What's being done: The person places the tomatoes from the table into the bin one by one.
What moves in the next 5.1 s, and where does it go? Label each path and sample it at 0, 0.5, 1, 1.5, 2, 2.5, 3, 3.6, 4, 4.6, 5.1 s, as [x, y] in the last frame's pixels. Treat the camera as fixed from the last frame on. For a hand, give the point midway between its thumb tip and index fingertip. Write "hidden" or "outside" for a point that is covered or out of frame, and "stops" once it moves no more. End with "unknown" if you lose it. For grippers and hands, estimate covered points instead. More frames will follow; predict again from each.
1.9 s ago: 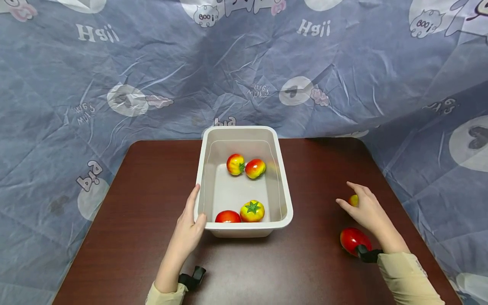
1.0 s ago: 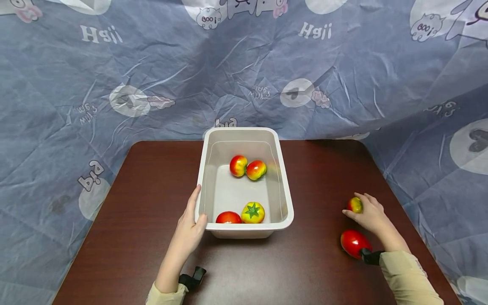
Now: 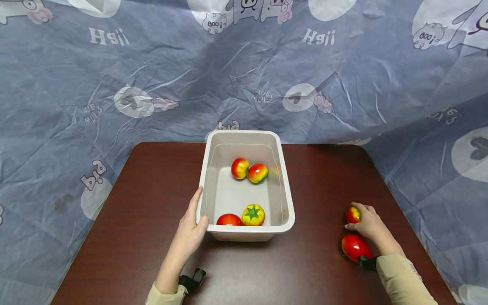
red and yellow tomato: [355, 215] [354, 215] [350, 208] [336, 195] [319, 182] [304, 173] [289, 171] [278, 174] [258, 194] [240, 188] [240, 188]
right hand: [356, 215] [355, 214] [349, 207] [335, 193] [318, 180] [303, 170] [288, 169] [276, 172] [278, 171] [313, 176] [339, 196]

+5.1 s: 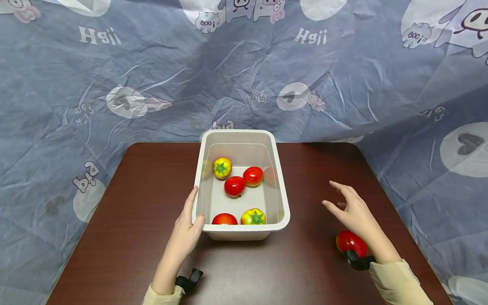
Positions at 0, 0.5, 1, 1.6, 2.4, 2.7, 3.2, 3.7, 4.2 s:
mostly red tomato: [351, 245] [351, 245] [351, 245] [346, 242] [347, 242] [344, 240] [335, 224] [326, 206] [312, 186]
right hand: [333, 193] [343, 206] [343, 225] [344, 238] [345, 240] [344, 236] [334, 222] [325, 203] [312, 183]

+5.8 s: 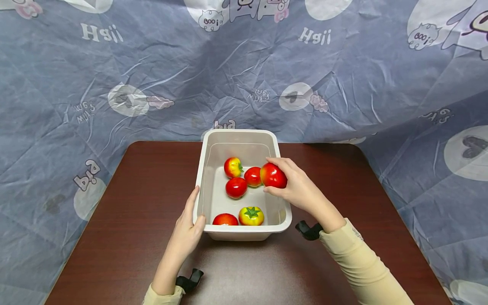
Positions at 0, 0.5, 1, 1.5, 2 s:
mostly red tomato: [274, 176] [256, 198] stops
right hand: [271, 173] [272, 175] [279, 174] [295, 178] [301, 185]

